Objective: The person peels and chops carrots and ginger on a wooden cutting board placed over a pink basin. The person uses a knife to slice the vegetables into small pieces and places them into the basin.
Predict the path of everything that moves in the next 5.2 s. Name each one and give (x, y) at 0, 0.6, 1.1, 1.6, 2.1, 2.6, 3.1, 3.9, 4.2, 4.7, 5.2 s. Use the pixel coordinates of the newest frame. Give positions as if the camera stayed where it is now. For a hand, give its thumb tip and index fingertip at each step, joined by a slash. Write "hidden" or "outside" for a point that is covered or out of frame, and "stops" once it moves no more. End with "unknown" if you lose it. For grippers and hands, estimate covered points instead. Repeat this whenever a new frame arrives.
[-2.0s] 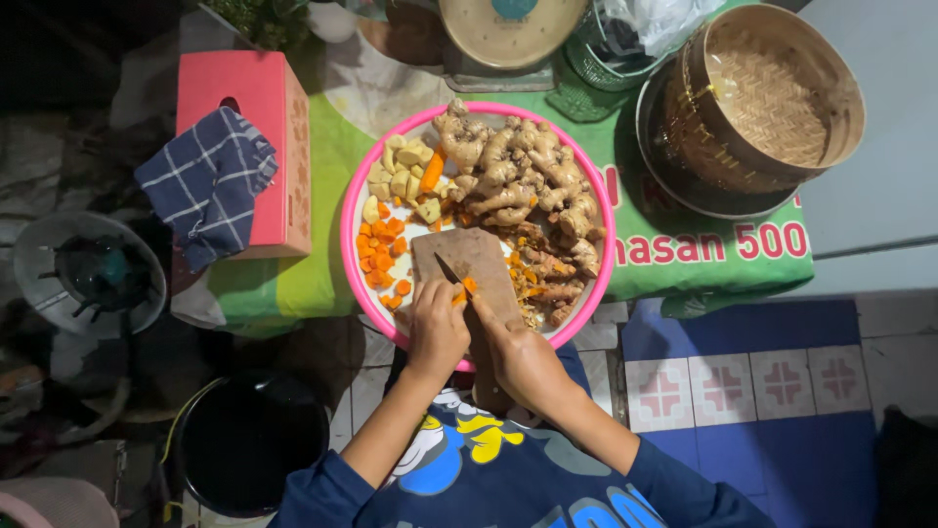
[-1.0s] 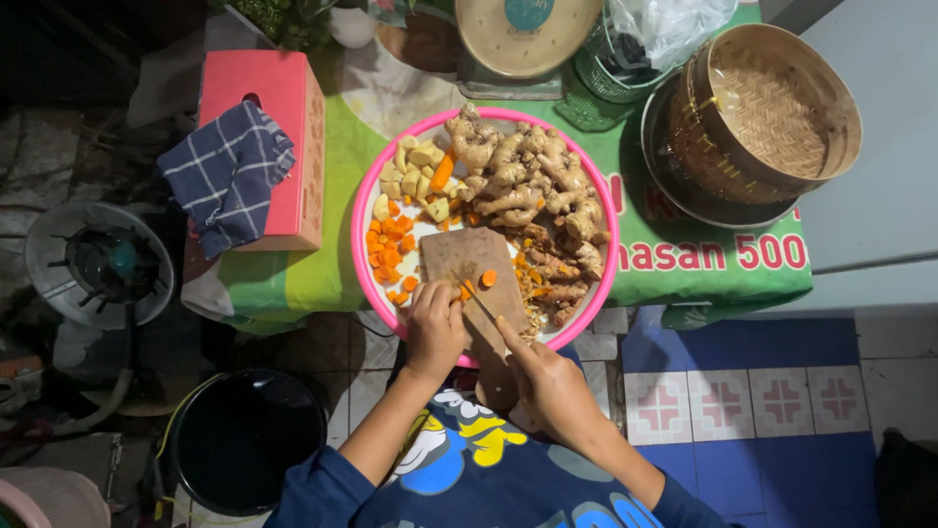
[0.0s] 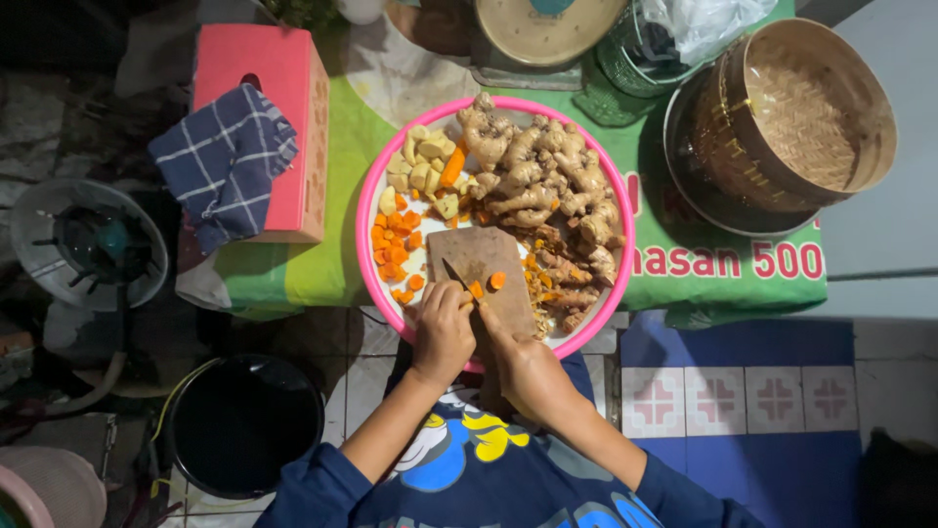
small kitchen knife: (467, 290) (496, 311) (543, 280) (532, 278) (529, 287) stops
short peeled carrot piece: (467, 298) (457, 290) (483, 260) hidden hidden hidden hidden hidden hidden hidden hidden
left hand: (466, 304)/(465, 299) (461, 297)/(457, 274) (509, 288)/(508, 256) (481, 281)/(497, 245) (414, 260)/(422, 245) (463, 247)/(464, 233) (484, 246)/(477, 233) (387, 250)/(387, 238) (383, 248)/(384, 232) (412, 253)/(408, 235) (452, 200)/(447, 169)
right hand: (502, 354)/(484, 302) (509, 343)/(497, 305) (534, 296)/(546, 263) (527, 306)/(539, 268) (525, 307)/(536, 272) stops

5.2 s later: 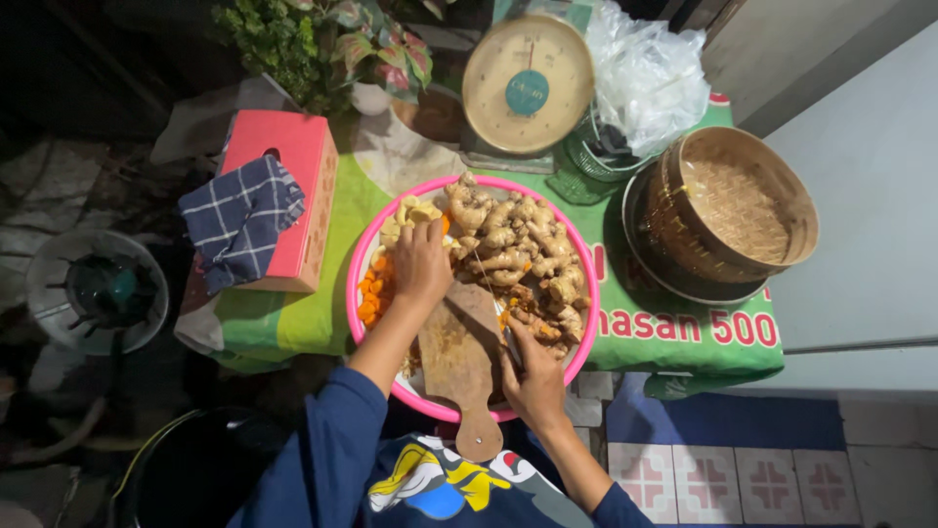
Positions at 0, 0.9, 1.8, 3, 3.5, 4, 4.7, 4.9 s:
small kitchen knife: (506, 331) (508, 332) (489, 344) (463, 313) (495, 337) (486, 342) (462, 312) (461, 313)
long peeled carrot: (443, 224) (449, 323) (464, 319) (460, 325) stops
left hand: (443, 250)/(440, 222) (442, 339)/(446, 313) (462, 328)/(465, 315) (465, 331)/(466, 319) stops
right hand: (503, 352)/(512, 319) (503, 349)/(514, 317) (511, 401)/(503, 356) (486, 363)/(476, 319) (519, 394)/(511, 350) (509, 403)/(502, 358) (489, 376)/(480, 324) (485, 367)/(477, 322)

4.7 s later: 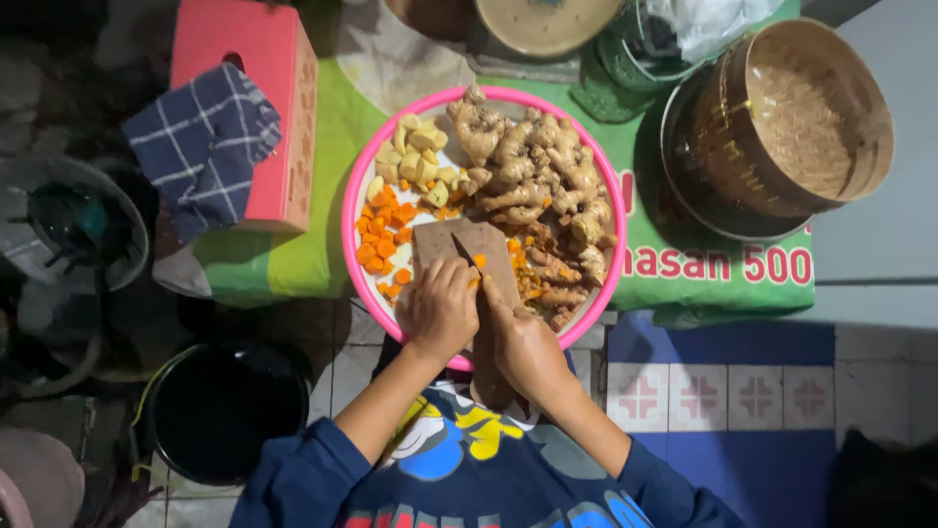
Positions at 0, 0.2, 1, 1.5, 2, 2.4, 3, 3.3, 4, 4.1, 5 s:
small kitchen knife: (471, 264) (470, 265) (506, 301) (497, 306) (490, 300) (473, 278) (482, 284) (501, 302) (492, 302) stops
right hand: (502, 331)/(491, 277) (497, 322)/(488, 275) (531, 354)/(530, 310) (523, 364)/(516, 323) (521, 363)/(512, 315) (502, 344)/(496, 297) (507, 337)/(502, 299) (531, 358)/(522, 309) (522, 361)/(515, 320) stops

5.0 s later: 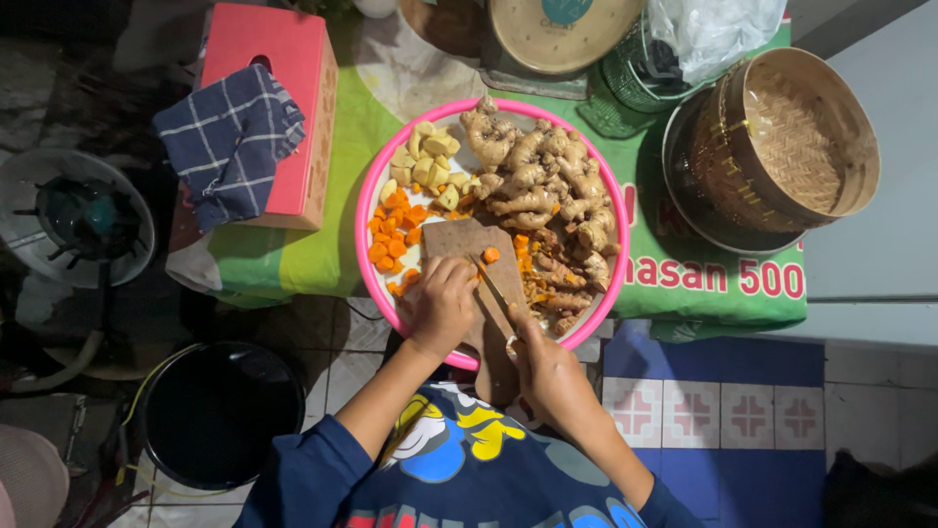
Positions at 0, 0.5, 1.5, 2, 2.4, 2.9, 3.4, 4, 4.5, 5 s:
small kitchen knife: (494, 296) (487, 290) (475, 274) (499, 301) (495, 301) (491, 300) (486, 298) (480, 295) (475, 284) (483, 281)
right hand: (520, 352)/(513, 312) (513, 344)/(508, 308) (501, 325)/(498, 296) (524, 355)/(517, 315) (520, 360)/(517, 320) (519, 356)/(514, 322) (514, 351)/(509, 315) (501, 333)/(495, 300) (501, 334)/(495, 302) (501, 328)/(502, 297)

